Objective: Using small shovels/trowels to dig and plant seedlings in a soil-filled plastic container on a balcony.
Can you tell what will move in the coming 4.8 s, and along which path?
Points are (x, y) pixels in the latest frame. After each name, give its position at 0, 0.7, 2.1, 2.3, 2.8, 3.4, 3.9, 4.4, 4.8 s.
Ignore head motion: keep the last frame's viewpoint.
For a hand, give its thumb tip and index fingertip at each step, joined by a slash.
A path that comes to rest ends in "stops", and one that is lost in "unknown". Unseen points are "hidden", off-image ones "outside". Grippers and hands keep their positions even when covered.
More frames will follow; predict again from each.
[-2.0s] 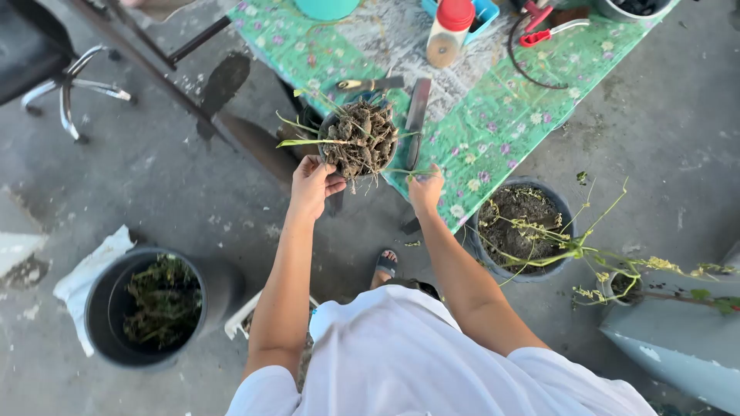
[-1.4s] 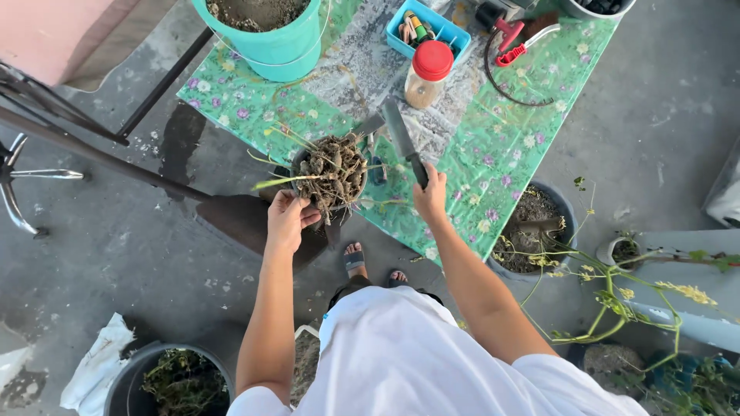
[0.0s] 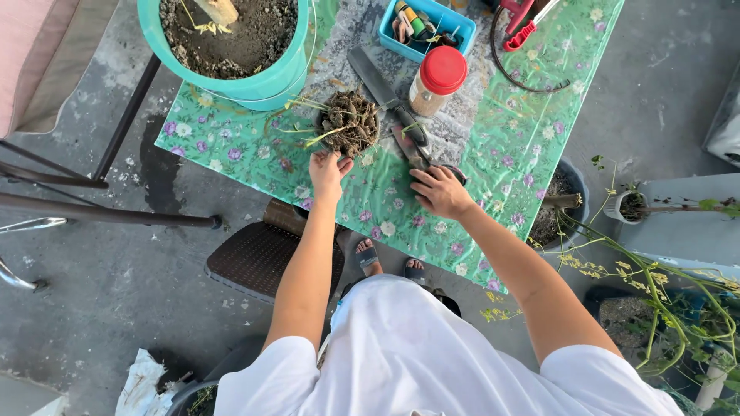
small pot with dried root clump: (348, 122) (339, 108) (377, 109) (377, 109) (377, 109) hidden hidden hidden hidden
large black-handled knife: (386, 94) (382, 97) (486, 175) (521, 214) outside outside outside outside outside
putty knife with beige and dark handle: (412, 153) (411, 167) (442, 204) (468, 204) outside outside outside outside outside
left hand: (337, 151)/(329, 152) (339, 142)/(331, 146) (429, 219)/(423, 207) (448, 222)/(445, 207) outside outside outside outside outside
right hand: (418, 198)/(413, 187) (416, 143)/(419, 131) (488, 235)/(492, 229) (491, 278)/(499, 260) outside outside outside outside outside

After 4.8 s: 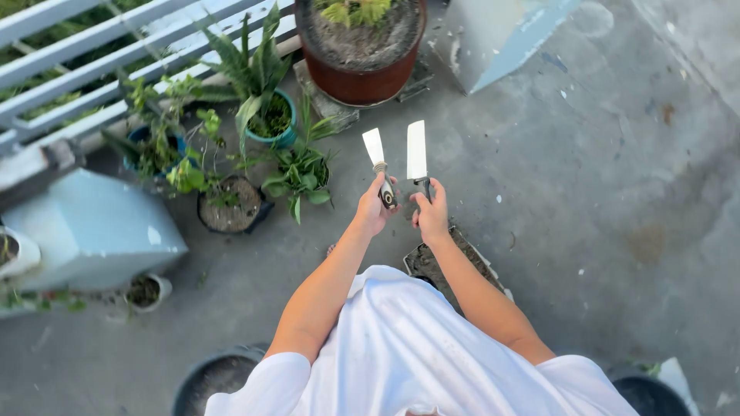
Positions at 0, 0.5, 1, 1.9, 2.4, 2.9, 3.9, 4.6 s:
large black-handled knife: (417, 164) (507, 142) (527, 101) outside outside outside outside outside
putty knife with beige and dark handle: (380, 169) (455, 129) (485, 84) (458, 30) (452, 40) (450, 38) (441, 38) (441, 41)
left hand: (380, 176)/(393, 182) (450, 138)/(452, 150) (488, 92)/(477, 98) (463, 33)/(453, 38) (458, 46)/(446, 47) (457, 46)/(445, 48) (451, 47)/(437, 50) (451, 45)/(439, 54)
right hand: (419, 195)/(431, 180) (494, 167)/(502, 161) (524, 129)/(532, 124) outside outside (486, 1)/outside outside outside

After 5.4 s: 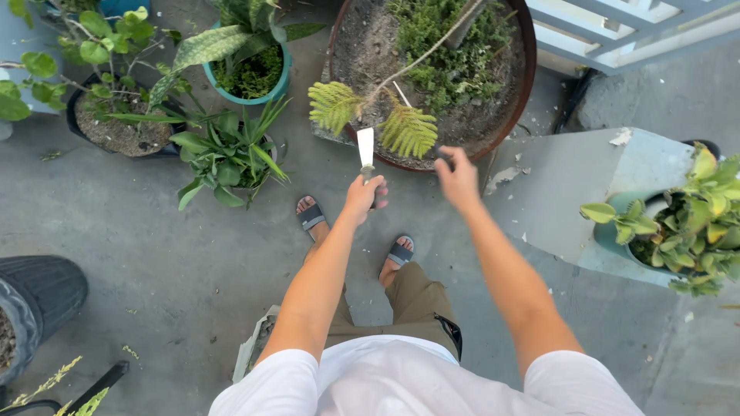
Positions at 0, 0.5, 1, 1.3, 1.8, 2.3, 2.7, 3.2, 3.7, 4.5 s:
large black-handled knife: (407, 104) (370, 162) (356, 162) (355, 153) (357, 159) (354, 160) (353, 160) (345, 149) (342, 166) (340, 162)
putty knife with beige and dark handle: (367, 165) (359, 163) (345, 163) (344, 156) (344, 158) (341, 159) (339, 159) (333, 155) (333, 176) (332, 175)
small bunch of dry twigs: hidden hidden hidden hidden hidden hidden (374, 92) (444, 62) hidden hidden
left hand: (383, 177)/(379, 178) (383, 181)/(372, 176) (369, 176)/(362, 167) (367, 172)/(355, 168) (368, 170)/(357, 166) (366, 172)/(353, 167) (365, 171)/(351, 168) (360, 166)/(349, 164) (359, 185)/(351, 177) (357, 181)/(350, 171)
right hand: (437, 160)/(443, 148) (416, 145)/(437, 125) (412, 93)/(415, 87) (387, 91)/(388, 75) (401, 111)/(384, 100) (394, 115)/(391, 119) (382, 93)/(379, 94) (431, 57)/(432, 55) (411, 21)/(408, 19) (367, 10)/outside

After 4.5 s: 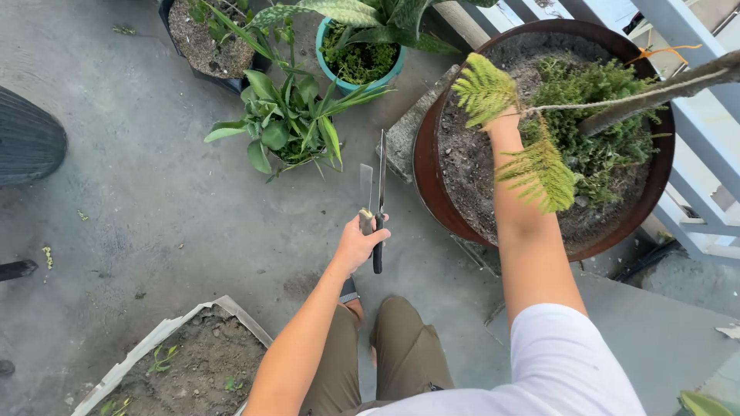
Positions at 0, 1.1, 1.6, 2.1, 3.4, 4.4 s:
large black-handled knife: (380, 205) outside outside outside outside (87, 394)
putty knife with beige and dark handle: (365, 211) outside outside outside outside outside
small bunch of dry twigs: hidden (216, 338) outside outside hidden hidden
left hand: (386, 233)/(384, 218) outside outside outside outside outside
right hand: (482, 89)/(490, 77) (210, 348)/(212, 346) outside outside outside (107, 402)/(117, 391)

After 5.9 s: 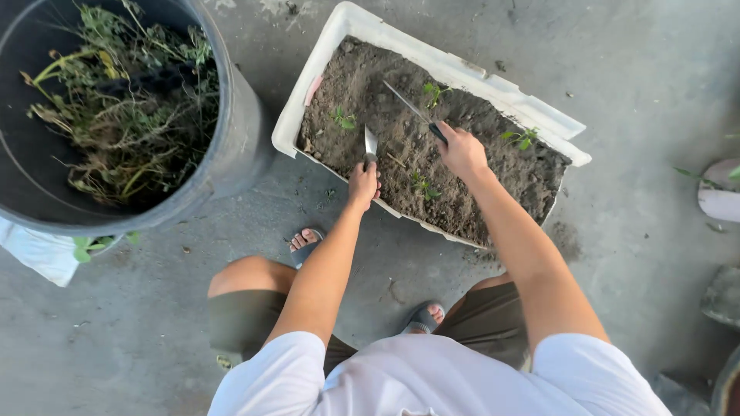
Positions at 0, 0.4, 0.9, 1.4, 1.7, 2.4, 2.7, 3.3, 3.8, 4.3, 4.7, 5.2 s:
large black-handled knife: (416, 112) (393, 131) (392, 150) (400, 119) (379, 135) (419, 150) (399, 155) (397, 151) (393, 117) (384, 137) (391, 139) (400, 132)
putty knife with beige and dark handle: (370, 151) (367, 149) (376, 145) (373, 156) (358, 140) (357, 153) (365, 157) (365, 149) (370, 155) (366, 141) (360, 147) (359, 152)
left hand: (373, 162)/(374, 167) (372, 155)/(372, 156) (380, 149)/(381, 155) (378, 160)/(381, 165) (363, 143)/(368, 150) (362, 158)/(358, 165) (369, 162)/(374, 170) (367, 152)/(372, 159) (373, 162)/(378, 167) (369, 145)/(373, 153) (366, 152)/(370, 157) (364, 159)/(367, 165)
right hand: (439, 142)/(439, 121) (421, 172)/(416, 146) (400, 198)/(404, 163) (419, 152)/(416, 125) (404, 176)/(397, 149) (437, 185)/(435, 158) (420, 188)/(418, 163) (432, 185)/(418, 160) (418, 142)/(410, 118) (405, 179)/(399, 149) (423, 173)/(410, 148) (433, 160)/(418, 139)

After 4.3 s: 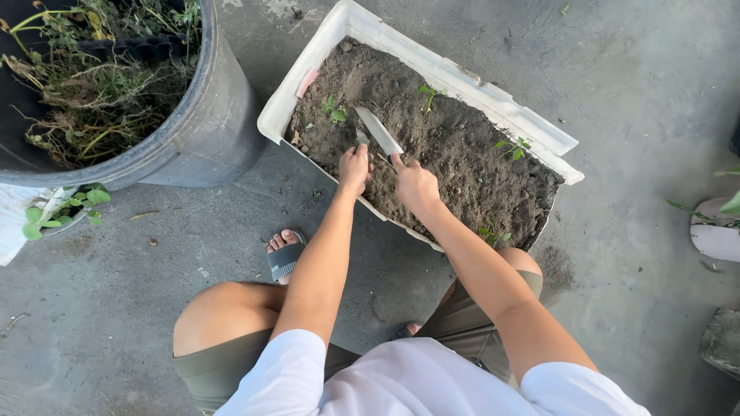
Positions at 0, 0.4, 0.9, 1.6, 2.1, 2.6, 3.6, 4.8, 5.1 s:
large black-handled knife: (382, 135) (388, 138) (397, 132) (383, 150) (386, 144) (406, 117) (432, 102) (415, 124) (391, 129)
putty knife with beige and dark handle: (362, 140) (355, 146) (354, 151) (362, 147) (369, 148) (357, 158) (343, 150) (372, 154) (370, 151)
left hand: (364, 144)/(369, 152) (361, 151)/(365, 157) (358, 159)/(361, 165) (366, 153)/(367, 153) (373, 152)/(377, 163) (360, 166)/(356, 174) (349, 155)/(340, 158) (376, 164)/(378, 173) (372, 161)/(374, 168)
right hand: (400, 179)/(395, 149) (418, 173)/(407, 148) (429, 162)/(416, 140) (404, 195)/(399, 161) (412, 190)/(406, 162) (428, 155)/(422, 127) (452, 141)/(448, 117) (432, 137)/(422, 121) (419, 162)/(412, 136)

